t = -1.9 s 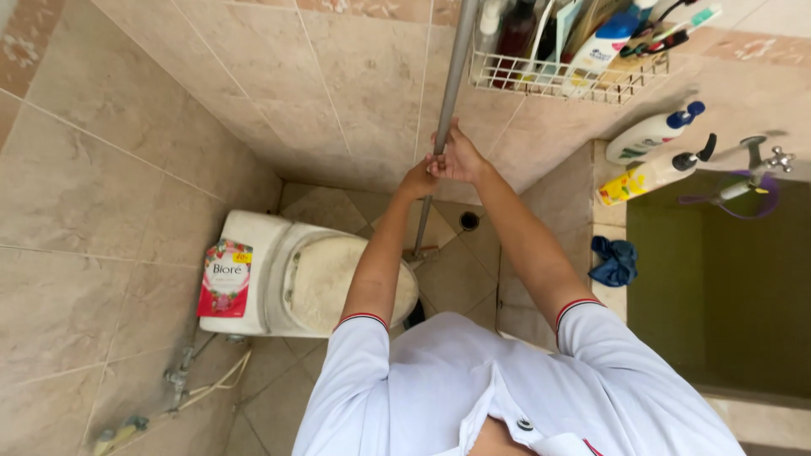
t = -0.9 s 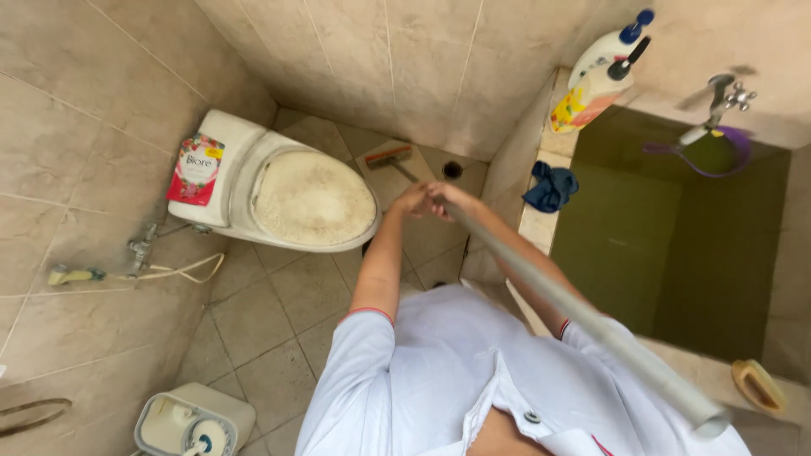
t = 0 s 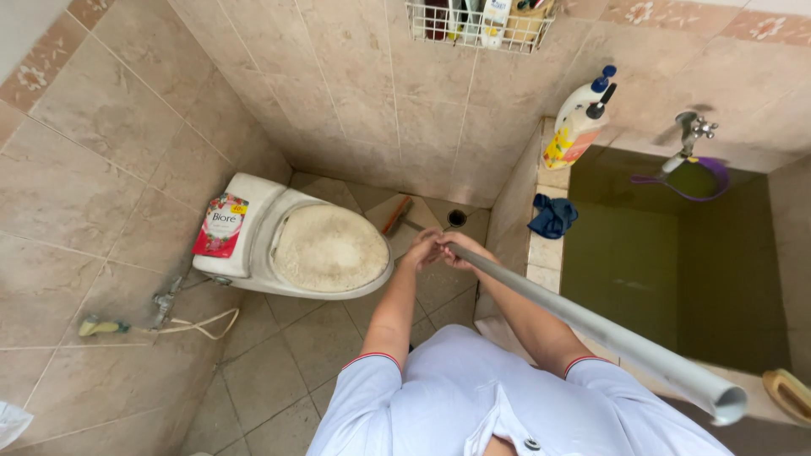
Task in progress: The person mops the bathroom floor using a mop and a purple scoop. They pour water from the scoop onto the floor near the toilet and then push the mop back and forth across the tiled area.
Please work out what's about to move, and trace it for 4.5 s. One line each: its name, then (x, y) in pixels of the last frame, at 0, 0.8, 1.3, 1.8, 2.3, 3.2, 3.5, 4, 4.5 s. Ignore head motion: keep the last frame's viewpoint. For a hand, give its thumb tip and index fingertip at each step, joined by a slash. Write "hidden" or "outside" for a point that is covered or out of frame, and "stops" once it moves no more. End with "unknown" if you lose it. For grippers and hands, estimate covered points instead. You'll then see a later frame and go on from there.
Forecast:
long-handled floor brush with grey pole and orange head: (507, 276) (475, 318) (474, 307) (497, 286) (509, 296) (497, 316) (504, 316) (484, 338) (503, 348)
left hand: (443, 235)/(441, 234) (433, 249)/(440, 249) (437, 260)/(447, 244) (444, 241)/(442, 235) (440, 250)/(442, 245) (439, 267)/(450, 258) (448, 270)/(462, 262) (461, 269)/(463, 263) (482, 293)/(487, 286)
right hand: (435, 240)/(438, 243) (436, 260)/(429, 253) (430, 258)/(421, 247) (442, 238)/(437, 224) (441, 261)/(437, 243) (446, 265)/(449, 257) (454, 269)/(456, 261) (462, 279)/(466, 260) (478, 287)/(485, 278)

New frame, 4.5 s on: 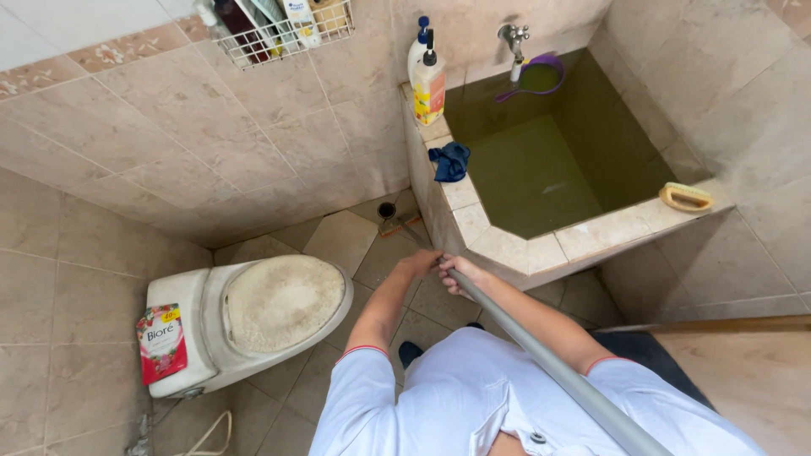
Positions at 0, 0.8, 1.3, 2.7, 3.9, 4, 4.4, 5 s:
long-handled floor brush with grey pole and orange head: (488, 305) (507, 290) (507, 283) (499, 308) (476, 334) (474, 328) (475, 313) (476, 272)
left hand: (445, 268)/(446, 259) (438, 261)/(443, 249) (442, 263)/(440, 248) (441, 274)/(438, 252) (432, 282)/(438, 264) (431, 276)/(435, 259) (432, 266)/(437, 251) (421, 248)/(427, 230)
right hand: (438, 264)/(441, 253) (438, 254)/(433, 257) (440, 275)/(443, 268) (436, 268)/(431, 267) (432, 283)/(427, 280) (433, 273)/(425, 274) (432, 265)/(427, 264) (419, 240)/(432, 230)

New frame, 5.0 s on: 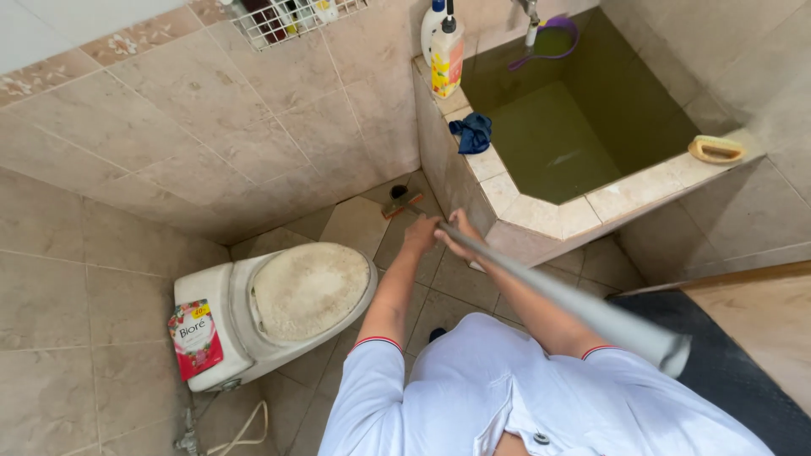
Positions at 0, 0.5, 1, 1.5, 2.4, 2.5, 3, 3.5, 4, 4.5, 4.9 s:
long-handled floor brush with grey pole and orange head: (497, 258) (441, 107) (396, 14) outside outside stops
purple and green water scoop: (553, 41) (553, 41) (553, 41) (553, 41) (553, 41) (553, 41) (553, 41) (553, 41) (553, 41) (553, 41) (554, 23)
left hand: (438, 237)/(442, 218) (422, 155)/(425, 145) (404, 57)/(403, 49) (395, 31)/(393, 19) (383, 15)/(376, 14) (386, 8)/(379, 5) outside (490, 50)/(491, 34) (521, 22)/(508, 4) (535, 24)/(530, 19) (565, 22)/(561, 24)
right hand: (437, 230)/(449, 219) (421, 142)/(421, 123) (394, 45)/(401, 27) (382, 3)/outside outside outside outside (524, 39)/(526, 35) (546, 44)/(546, 43) (540, 33)/(538, 45) (555, 21)/(552, 34)

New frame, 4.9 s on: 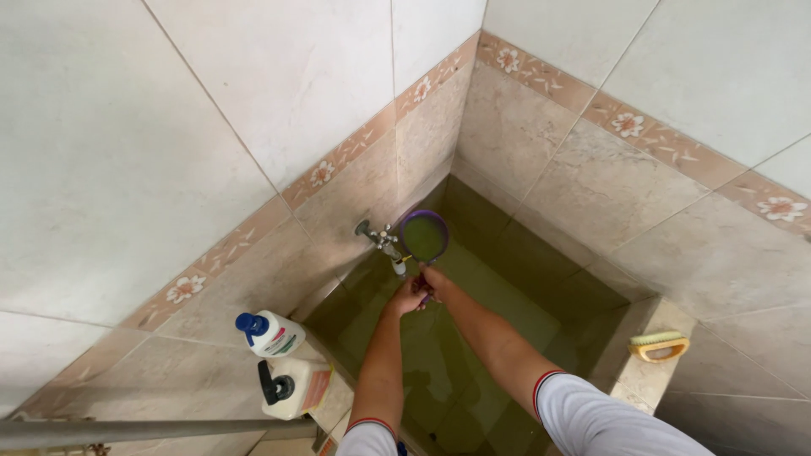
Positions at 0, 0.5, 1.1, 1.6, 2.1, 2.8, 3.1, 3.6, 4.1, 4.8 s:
purple and green water scoop: (423, 238) (461, 266) (449, 360) (415, 427) outside outside outside outside outside outside
left hand: (431, 287)/(428, 282) (453, 301)/(455, 304) (426, 335)/(418, 339) (389, 381)/(384, 383) outside outside outside outside outside outside
right hand: (421, 269)/(423, 272) (448, 278)/(448, 286) (440, 353)/(439, 366) (412, 404)/(410, 409) outside outside outside outside outside outside

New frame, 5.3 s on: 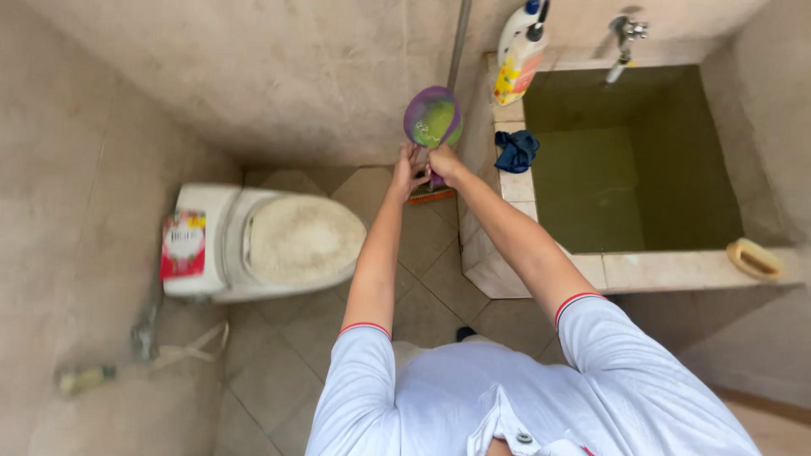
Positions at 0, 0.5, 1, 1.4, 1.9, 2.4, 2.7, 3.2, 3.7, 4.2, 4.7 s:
purple and green water scoop: (433, 119) (334, 166) (208, 276) (164, 350) (130, 402) (122, 379) (120, 409) outside outside outside outside
left hand: (402, 140)/(414, 140) (306, 200)/(321, 189) (197, 312)/(217, 292) (152, 405)/(178, 374) outside/(135, 441) (110, 449)/(129, 427) outside/(137, 446) outside outside outside outside
right hand: (433, 147)/(429, 161) (345, 192)/(350, 198) (237, 294)/(247, 303) (195, 357)/(214, 367) (168, 403)/(185, 405) (156, 385)/(173, 381) (158, 407)/(176, 404) outside outside outside outside

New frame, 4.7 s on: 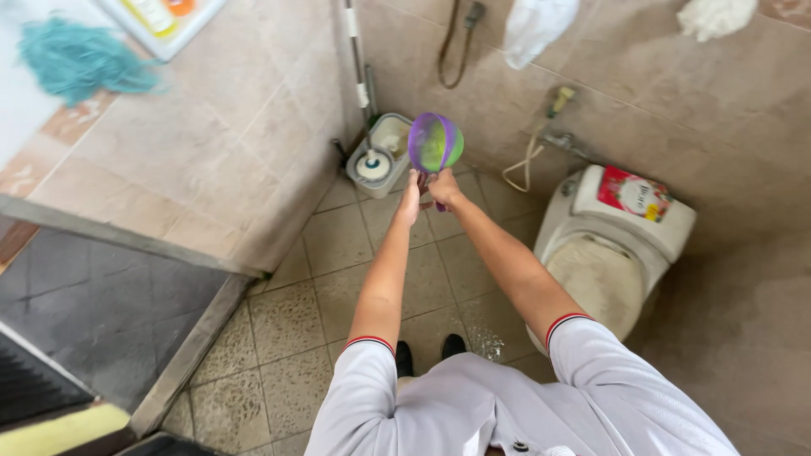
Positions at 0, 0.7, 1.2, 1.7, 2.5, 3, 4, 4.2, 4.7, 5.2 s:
purple and green water scoop: (435, 144) (573, 166) (651, 223) (736, 424) outside outside outside stops
left hand: (415, 167)/(423, 170) (546, 178)/(549, 187) (624, 238)/(615, 240) (674, 390)/(693, 389) outside outside outside outside outside outside
right hand: (434, 175)/(437, 180) (560, 198)/(566, 201) (614, 243)/(612, 246) (681, 415)/(675, 411) outside outside outside outside outside outside

